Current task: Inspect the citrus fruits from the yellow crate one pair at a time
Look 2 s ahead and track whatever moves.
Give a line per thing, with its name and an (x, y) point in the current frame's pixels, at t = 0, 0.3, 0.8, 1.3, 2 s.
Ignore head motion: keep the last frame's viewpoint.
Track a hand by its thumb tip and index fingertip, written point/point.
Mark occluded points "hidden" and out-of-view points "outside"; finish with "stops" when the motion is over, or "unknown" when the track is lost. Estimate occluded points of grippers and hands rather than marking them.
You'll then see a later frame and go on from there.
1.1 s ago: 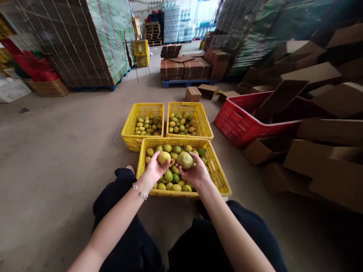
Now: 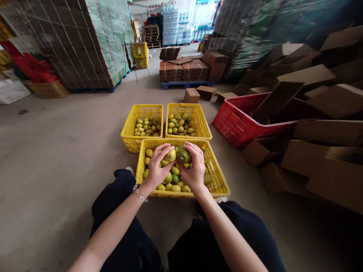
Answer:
yellow lemon: (170, 155) (164, 150) (156, 156) stops
large bumpy green citrus: (184, 155) (184, 151) (190, 159) (186, 162) (192, 161)
left hand: (175, 160)/(174, 148) (170, 153)/(164, 140) (154, 147)/(162, 141) (154, 149)/(160, 141) (154, 150)/(160, 144)
right hand: (181, 159)/(184, 146) (176, 157)/(186, 145) (196, 148)/(182, 145) (192, 152)/(186, 147) (199, 151)/(192, 147)

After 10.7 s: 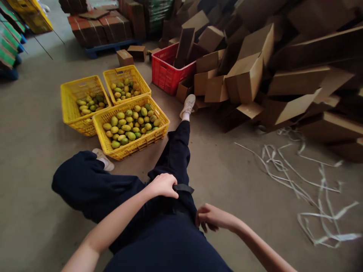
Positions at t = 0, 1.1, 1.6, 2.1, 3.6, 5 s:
yellow-green lemon: hidden hidden hidden hidden (114, 121) (97, 120)
left hand: (176, 196)/(174, 192) (141, 180)/(143, 182) (132, 160)/(135, 162) (126, 142)/(124, 141) (109, 113)/(113, 112) (91, 117)/(95, 113)

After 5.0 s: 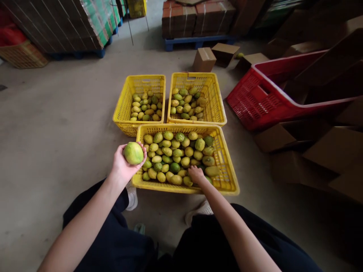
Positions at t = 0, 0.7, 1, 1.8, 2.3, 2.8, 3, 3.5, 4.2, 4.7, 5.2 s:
yellow-green lemon: (134, 153) (140, 141) (160, 142) (153, 142) (144, 138) (130, 131) (138, 136) (161, 145) (162, 149) (162, 145) (159, 141)
large light green citrus: hidden (185, 153) (184, 154) (186, 145) (156, 146) (175, 137) (187, 136) (190, 142) (187, 151) (187, 148) (186, 144)
left hand: (129, 145)/(136, 141) (132, 134)/(144, 133) (152, 136)/(162, 138) (143, 132)/(163, 135) (138, 135)/(153, 135) (127, 130)/(130, 121) (151, 147)/(135, 124) (175, 159)/(160, 134) (154, 131)/(165, 134) (156, 132)/(163, 134) (164, 142)/(160, 130)
right hand: (187, 176)/(187, 171) (176, 161)/(178, 138) (172, 166)/(180, 142) (177, 149)/(183, 129) (146, 154)/(155, 132) (164, 146)/(182, 116) (172, 149)/(189, 121) (180, 152)/(192, 128) (180, 157)/(187, 131) (180, 150)/(189, 135) (177, 157)/(189, 131)

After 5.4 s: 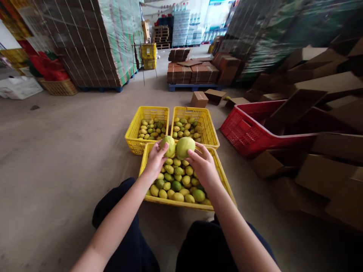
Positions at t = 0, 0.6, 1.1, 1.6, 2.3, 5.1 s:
yellow-green lemon: (168, 146) (161, 149) (162, 151) (162, 151) (162, 154) (157, 152)
large light green citrus: (185, 148) (191, 158) (193, 159) (193, 160) hidden hidden
left hand: (169, 142)/(169, 142) (156, 139)/(167, 143) (158, 141)/(160, 143) (157, 143)/(164, 142) (159, 142)/(163, 142) (146, 145)/(154, 144)
right hand: (189, 150)/(191, 143) (193, 145)/(189, 150) (195, 146)/(191, 151) (197, 149)/(194, 152) unknown

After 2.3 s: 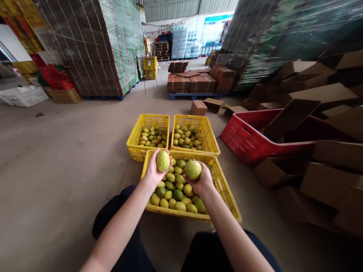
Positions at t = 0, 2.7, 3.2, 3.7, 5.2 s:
yellow-green lemon: (163, 161) (158, 159) (156, 159) (159, 161) (173, 166)
large light green citrus: hidden hidden hidden (188, 167) (204, 171)
left hand: (160, 149)/(164, 149) (148, 152)/(155, 151) (147, 152)/(154, 151) (151, 150)/(157, 152) (168, 152)/(176, 159)

